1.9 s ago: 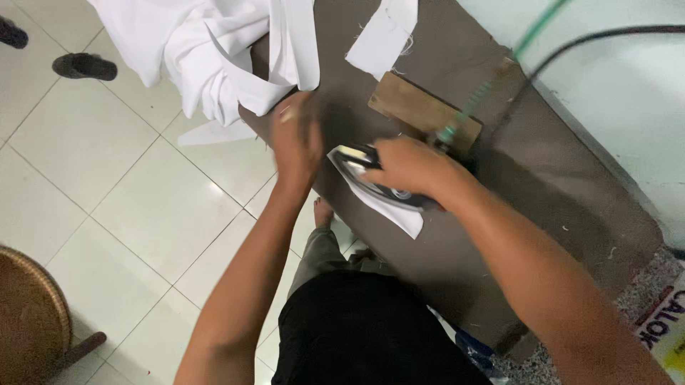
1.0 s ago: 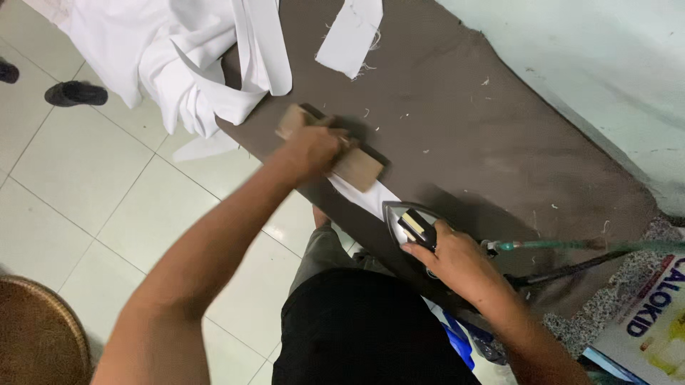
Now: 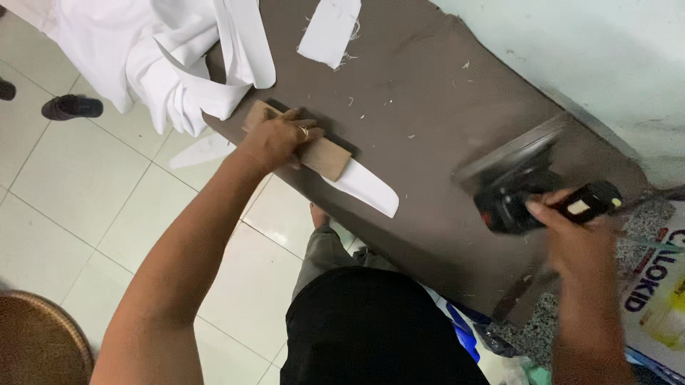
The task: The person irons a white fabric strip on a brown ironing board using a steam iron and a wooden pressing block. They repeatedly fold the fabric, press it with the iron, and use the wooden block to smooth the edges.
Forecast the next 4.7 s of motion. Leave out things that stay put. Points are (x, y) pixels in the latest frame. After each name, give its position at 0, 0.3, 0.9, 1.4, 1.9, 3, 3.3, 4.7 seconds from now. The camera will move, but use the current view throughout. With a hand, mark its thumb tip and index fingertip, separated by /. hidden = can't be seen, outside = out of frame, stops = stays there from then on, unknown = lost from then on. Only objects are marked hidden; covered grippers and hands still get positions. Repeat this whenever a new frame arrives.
wooden pressing block: (298, 141) (367, 183) (396, 205) (308, 148) (389, 81) stops
left hand: (292, 167)/(322, 132) (375, 186)/(385, 179) (352, 160)/(348, 150) (270, 193)/(271, 185) (341, 153)/(336, 143) (372, 198)/(368, 190) (376, 195)/(367, 190) (373, 189)/(370, 184)
right hand: (535, 203)/(551, 204) (520, 199)/(533, 205) (372, 215)/(379, 181) (293, 167)/(279, 138) (343, 159)/(324, 113) (389, 205)/(395, 199) (392, 207)/(401, 199) (403, 214)/(411, 211)

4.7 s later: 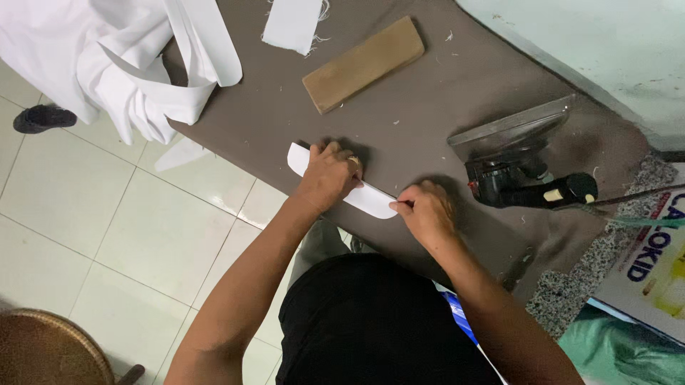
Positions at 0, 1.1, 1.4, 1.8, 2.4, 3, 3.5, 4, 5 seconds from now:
white fabric strip with rounded corners: (341, 182) (326, 183) (327, 183) (332, 188) (326, 177) (328, 173) (332, 185) (343, 197) (288, 144)
left hand: (359, 183)/(355, 178) (325, 169)/(320, 162) (327, 165)/(321, 154) (329, 175)/(337, 156) (328, 176)/(320, 163) (321, 162)/(315, 158) (326, 169)/(327, 167) (368, 189)/(322, 162) (374, 188)/(319, 161)
right hand: (393, 204)/(402, 201) (373, 251)/(359, 205) (373, 251)/(358, 205) (367, 257)/(357, 204) (353, 249)/(347, 196) (352, 252)/(347, 195) (353, 253)/(345, 195) (384, 264)/(387, 212) (503, 191)/(513, 191)

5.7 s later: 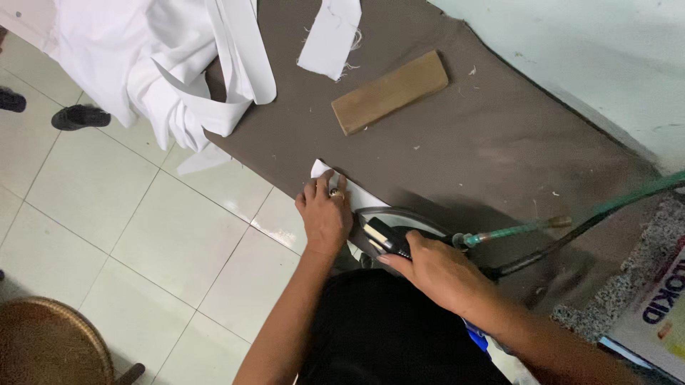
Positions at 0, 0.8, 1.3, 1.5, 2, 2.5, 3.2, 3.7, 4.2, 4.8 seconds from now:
black steam iron: (411, 244) (380, 207) (428, 234) (441, 246) (441, 248) (434, 241) (382, 216) (383, 201) (393, 200) (421, 211)
wooden pressing block: (390, 92) (390, 92) (390, 92) (390, 92) (390, 92) (390, 92) (390, 92) (394, 90) (298, 131) (326, 177)
left hand: (350, 196)/(344, 180) (323, 168)/(322, 162) (344, 198)/(344, 179) (341, 199)/(335, 183) (342, 184)/(340, 178) (341, 177)/(339, 171) (342, 175)/(341, 169) (395, 127)/(386, 76) (287, 151)/(302, 111) (328, 177)/(336, 177)
right hand: (386, 261)/(411, 248) (344, 220)/(373, 215) (409, 247)/(435, 233) (427, 263)/(452, 246) (426, 264)/(452, 250) (420, 245)/(444, 237) (357, 227)/(388, 218) (360, 193)/(388, 189) (367, 187)/(395, 192) (398, 194)/(426, 200)

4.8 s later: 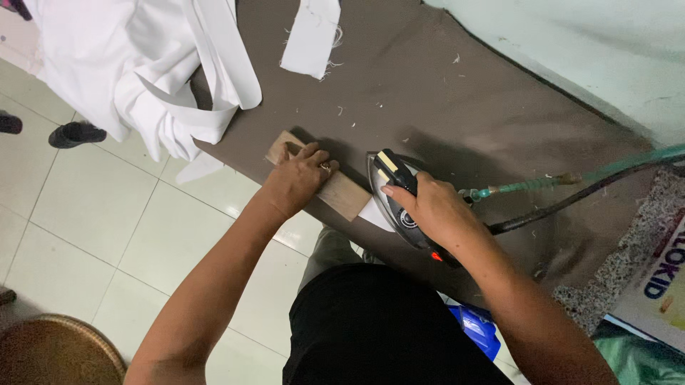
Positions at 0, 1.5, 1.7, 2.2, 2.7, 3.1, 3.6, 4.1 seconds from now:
black steam iron: (412, 203) (501, 216) (521, 174) (522, 191) stops
wooden pressing block: (318, 175) (401, 218) (386, 210) (397, 217) (371, 127) (377, 111) stops
white fabric strip with rounded corners: (369, 212) (369, 212) (369, 212) (369, 212) (348, 203) (339, 208) (343, 181) (340, 181)
left hand: (320, 176)/(328, 175) (408, 223)/(415, 206) (387, 209)/(396, 197) (385, 235)/(403, 215) (327, 184)/(304, 175) (345, 180)/(309, 142) (329, 167)/(325, 152) (380, 193)/(375, 192)
right hand: (388, 187)/(418, 192) (493, 205)/(504, 203) (526, 206)/(532, 195) (406, 253)/(415, 224) (360, 154)/(361, 121) (349, 164)/(348, 156) (413, 191)/(429, 198) (397, 207)/(396, 197)

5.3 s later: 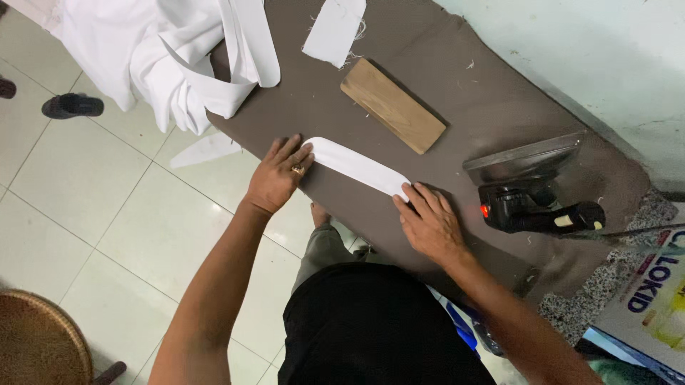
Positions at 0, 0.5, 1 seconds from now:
left hand: (307, 164)/(314, 157) (392, 228)/(402, 192) (387, 227)/(397, 193)

